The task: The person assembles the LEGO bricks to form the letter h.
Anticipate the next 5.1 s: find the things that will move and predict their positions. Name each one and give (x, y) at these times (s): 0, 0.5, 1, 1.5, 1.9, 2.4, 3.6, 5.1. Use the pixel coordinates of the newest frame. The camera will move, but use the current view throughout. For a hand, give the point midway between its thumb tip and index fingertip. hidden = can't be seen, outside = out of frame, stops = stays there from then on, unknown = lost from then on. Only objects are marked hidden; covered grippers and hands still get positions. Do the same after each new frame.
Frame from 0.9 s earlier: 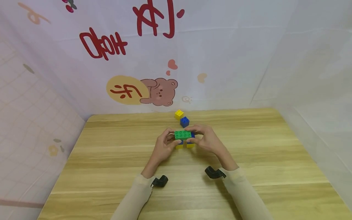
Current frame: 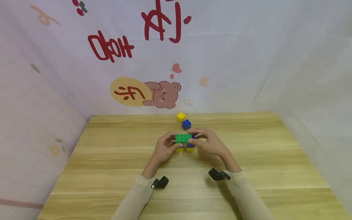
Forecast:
blue square LEGO brick: (186, 125) (186, 125) (186, 125) (186, 125) (187, 124) (187, 126) (194, 130) (193, 125)
right hand: (188, 138) (193, 130) (192, 127) (189, 125) (186, 124) (186, 127) (193, 131) (192, 124)

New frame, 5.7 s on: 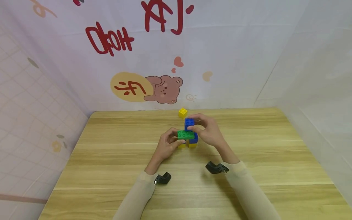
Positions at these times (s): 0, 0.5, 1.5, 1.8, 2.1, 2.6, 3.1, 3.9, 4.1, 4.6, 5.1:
LEGO assembly of green plate on blue-yellow legs: (187, 138) (187, 139) (187, 139) (186, 140) (186, 139) (187, 139) (185, 139) (179, 136) stops
blue square LEGO brick: (189, 125) (185, 127) (182, 131) (182, 131) (182, 131) (182, 131) (179, 132) (174, 129) stops
left hand: (183, 138) (183, 138) (183, 138) (183, 139) (183, 138) (183, 139) (181, 138) (175, 136) stops
right hand: (187, 123) (183, 126) (180, 131) (180, 131) (180, 131) (182, 131) (188, 124) (190, 116) (191, 115) (189, 115) (185, 115)

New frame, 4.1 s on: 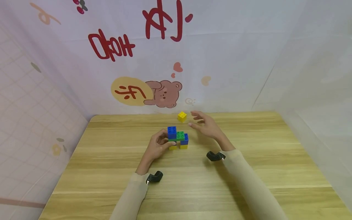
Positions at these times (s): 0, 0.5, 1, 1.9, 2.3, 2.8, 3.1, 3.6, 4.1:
yellow square LEGO brick: (182, 116) (182, 116) (182, 116) (182, 117) (182, 117) (183, 120) (185, 122) (188, 123) (190, 123)
right hand: (190, 118) (188, 119) (184, 119) (181, 117) (182, 116) (184, 119) (185, 120) (188, 121) (191, 121)

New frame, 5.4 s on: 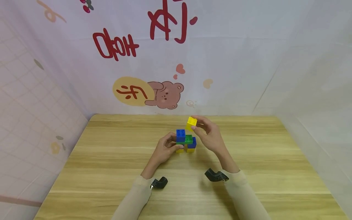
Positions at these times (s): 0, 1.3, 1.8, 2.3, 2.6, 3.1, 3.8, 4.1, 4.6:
yellow square LEGO brick: (191, 123) (182, 128) stops
right hand: (192, 123) (182, 127) (182, 128) (182, 129) (182, 129) (185, 126) (191, 138) (191, 140) (192, 141)

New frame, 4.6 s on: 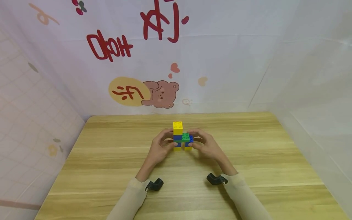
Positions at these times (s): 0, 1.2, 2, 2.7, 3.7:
blue square LEGO brick: (178, 137) (177, 132) (177, 128) (177, 128) (176, 131)
yellow square LEGO brick: (178, 128) (177, 121) (177, 118) (176, 119) (177, 124)

